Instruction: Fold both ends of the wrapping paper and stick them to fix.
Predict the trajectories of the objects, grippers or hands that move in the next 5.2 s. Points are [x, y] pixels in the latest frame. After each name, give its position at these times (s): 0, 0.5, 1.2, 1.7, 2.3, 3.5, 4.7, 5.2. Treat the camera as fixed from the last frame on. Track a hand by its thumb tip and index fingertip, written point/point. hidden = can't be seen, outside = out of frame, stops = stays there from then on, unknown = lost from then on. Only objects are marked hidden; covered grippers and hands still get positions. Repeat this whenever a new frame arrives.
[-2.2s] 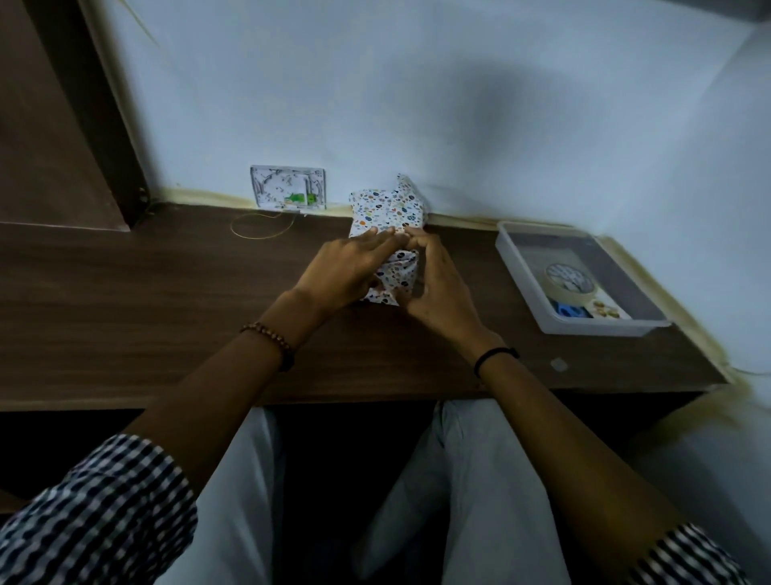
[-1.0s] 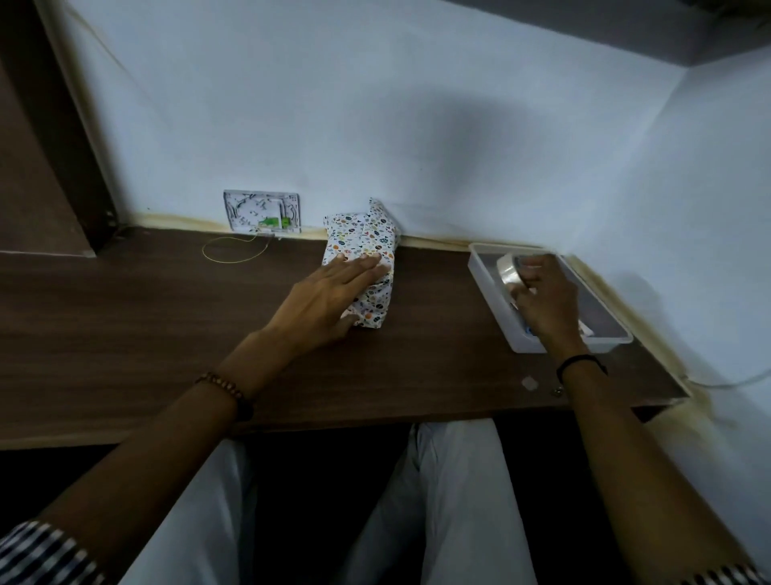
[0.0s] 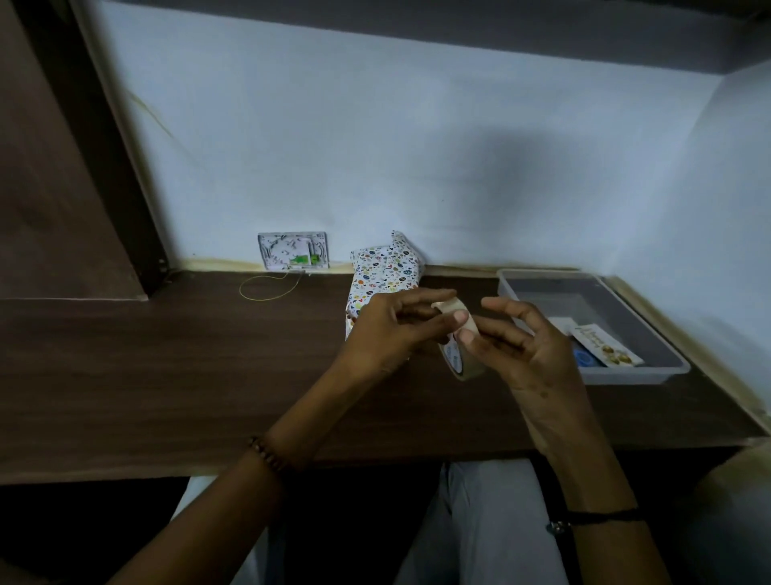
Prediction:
roll of clear tape: [458, 340] [457, 355] [489, 356] [475, 364] [468, 360] [468, 365] [477, 371] [486, 377]
small blue-handled scissors: [583, 357] [583, 357] [572, 351] [566, 348] [554, 324] [516, 339] [512, 336] [573, 342]
left hand: [455, 318]/[454, 294] [448, 305]/[451, 306] [482, 303]/[480, 297] [476, 317]/[478, 315] [461, 312]/[466, 308] [471, 317]/[473, 309] [471, 324]/[466, 313] [466, 300]/[460, 300]
right hand: [465, 336]/[480, 300] [459, 335]/[477, 307] [486, 327]/[497, 321] [572, 360]/[578, 346] [558, 330]/[560, 328] [519, 351]/[510, 335] [516, 344]/[505, 332] [574, 352]/[583, 346]

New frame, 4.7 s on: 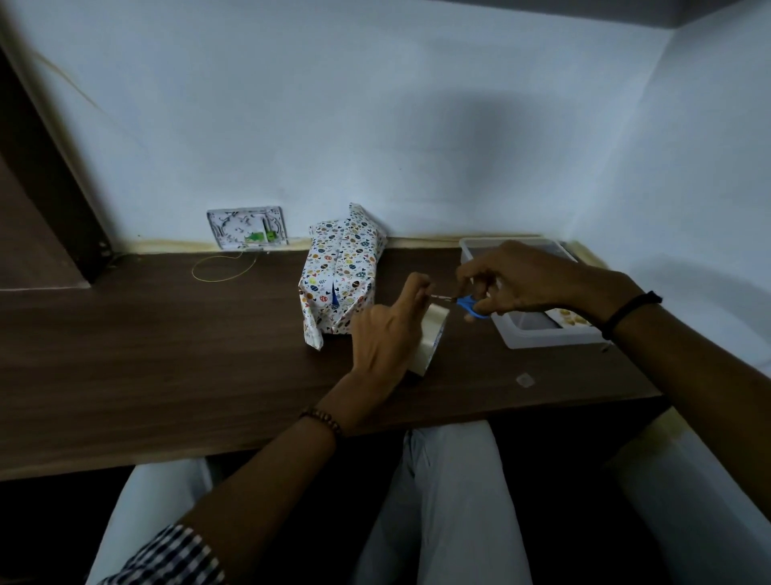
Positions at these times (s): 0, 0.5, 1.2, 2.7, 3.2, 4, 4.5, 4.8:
roll of clear tape: [428, 339] [437, 345] [438, 326] [424, 327] [448, 309] [524, 293] stops
small blue-handled scissors: [464, 303] [530, 306] [522, 321] stops
small cut piece of tape: hidden [418, 269] [415, 241] [412, 234] [391, 225] [440, 277] [431, 277] [397, 279]
left hand: [424, 293]/[420, 282] [418, 269]/[414, 269] [412, 236]/[410, 244] [414, 231]/[411, 234] [392, 220]/[395, 230] [438, 277]/[445, 276] [428, 276]/[436, 271] [393, 281]/[401, 279]
right hand: [470, 311]/[459, 299] [532, 316]/[540, 310] [458, 256]/[457, 294] [488, 247]/[487, 247] [487, 317]/[466, 277] [529, 309]/[530, 299] [463, 260]/[468, 270] [405, 279]/[399, 271]

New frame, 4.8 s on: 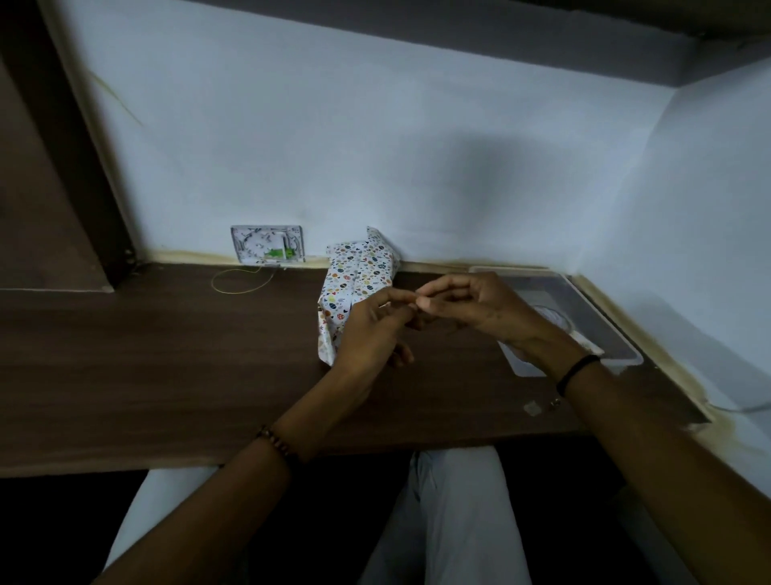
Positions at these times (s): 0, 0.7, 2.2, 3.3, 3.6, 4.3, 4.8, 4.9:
small cut piece of tape: [417, 302] [368, 319] [365, 328] [380, 332] [374, 340] stops
left hand: [413, 303]/[420, 301] [360, 318]/[367, 323] [337, 343]/[341, 282] [356, 331]/[364, 285] [358, 328]/[363, 285] [357, 328]/[363, 285] [361, 334]/[364, 286] [366, 337]/[363, 288]
right hand: [425, 302]/[418, 294] [369, 318]/[369, 316] [362, 329]/[364, 328] [383, 333]/[383, 331] [374, 342]/[372, 341] [369, 337]/[373, 334] [371, 337]/[381, 333] [370, 337]/[381, 332]

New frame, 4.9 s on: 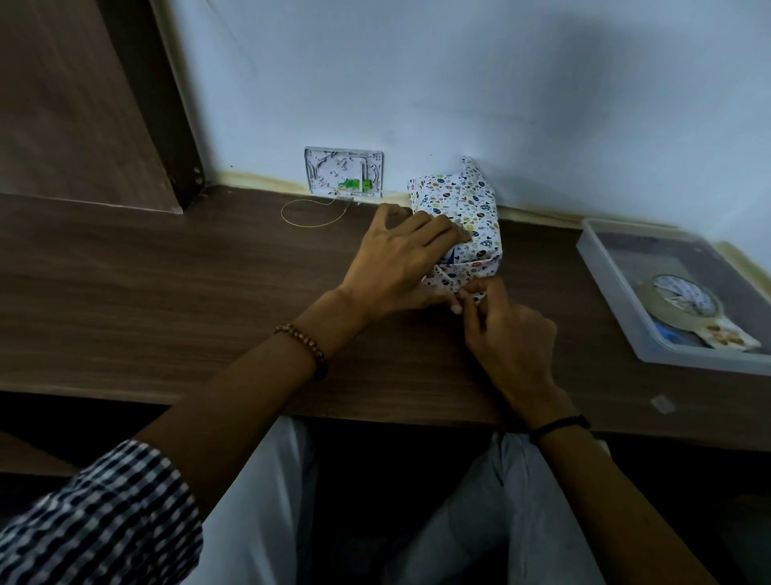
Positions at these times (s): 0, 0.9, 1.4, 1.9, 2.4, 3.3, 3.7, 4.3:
box wrapped in patterned paper: [457, 234] [458, 235] [459, 234] [461, 234] [460, 235] [463, 229] [474, 235] [489, 257]
left hand: [462, 294]/[463, 233] [453, 286]/[462, 230] [455, 285]/[463, 231] [450, 287]/[463, 230] [451, 287]/[465, 230] [455, 212]/[442, 228] [451, 300]/[432, 203] [497, 270]/[443, 181]
right hand: [464, 294]/[475, 289] [468, 291]/[499, 277] [466, 288]/[496, 271] [460, 291]/[496, 271] [459, 296]/[495, 274] [480, 244]/[481, 246] [489, 303]/[509, 215] [515, 257]/[528, 190]

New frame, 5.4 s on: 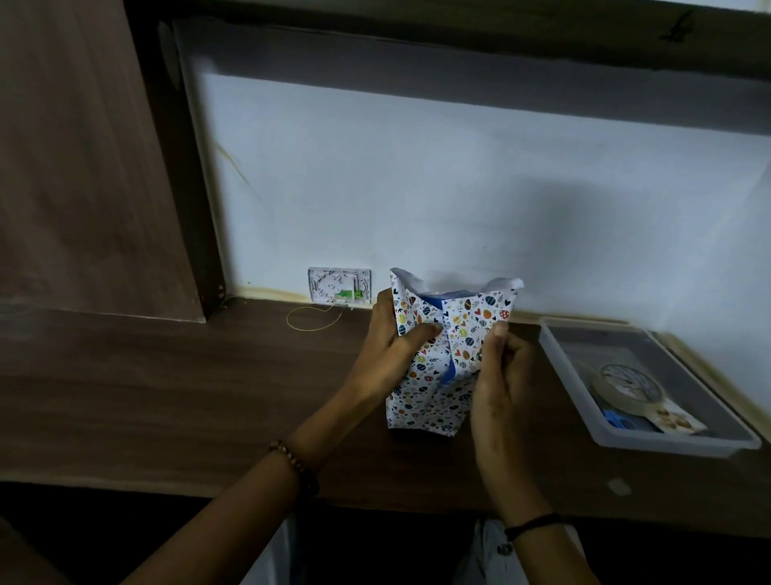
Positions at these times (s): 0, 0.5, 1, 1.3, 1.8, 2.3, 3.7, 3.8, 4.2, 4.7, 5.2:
left hand: [440, 321]/[418, 280] [441, 302]/[406, 277] [437, 315]/[388, 274] [443, 317]/[385, 277] [447, 316]/[397, 273] [445, 312]/[399, 276] [481, 307]/[431, 329] [477, 333]/[423, 349] [472, 349]/[435, 351] [480, 345]/[435, 331] [465, 342]/[445, 313]

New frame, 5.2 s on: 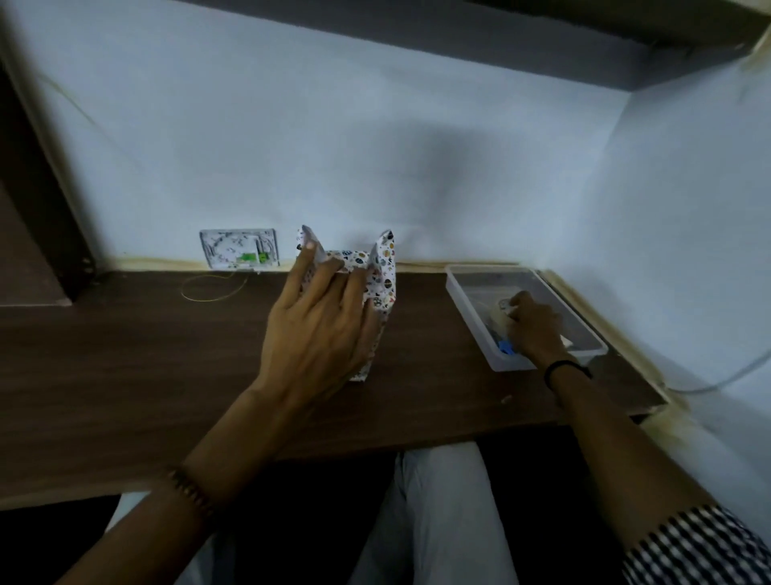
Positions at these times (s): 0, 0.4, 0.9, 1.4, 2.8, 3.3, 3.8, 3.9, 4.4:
roll of clear tape: [507, 316] [483, 277] [473, 275] [510, 303] [488, 374] [482, 365] [480, 366] stops
small blue-handled scissors: [505, 345] [505, 345] [505, 345] [505, 345] [505, 345] [501, 342] [504, 319] [505, 319] [497, 339]
left hand: [368, 294]/[348, 267] [375, 292]/[370, 261] [487, 305]/[432, 246] [480, 274]/[465, 259] [469, 326]/[467, 327] [463, 319]/[460, 321] [461, 315]/[459, 316] [460, 316]/[459, 316] [455, 317]/[456, 314]
right hand: [511, 324]/[513, 309] [487, 282]/[501, 263] [478, 280]/[492, 254] [503, 308]/[508, 274] [522, 320]/[520, 320] [510, 339]/[516, 322] [510, 325]/[506, 315] [510, 324]/[504, 314] [499, 354]/[489, 334]

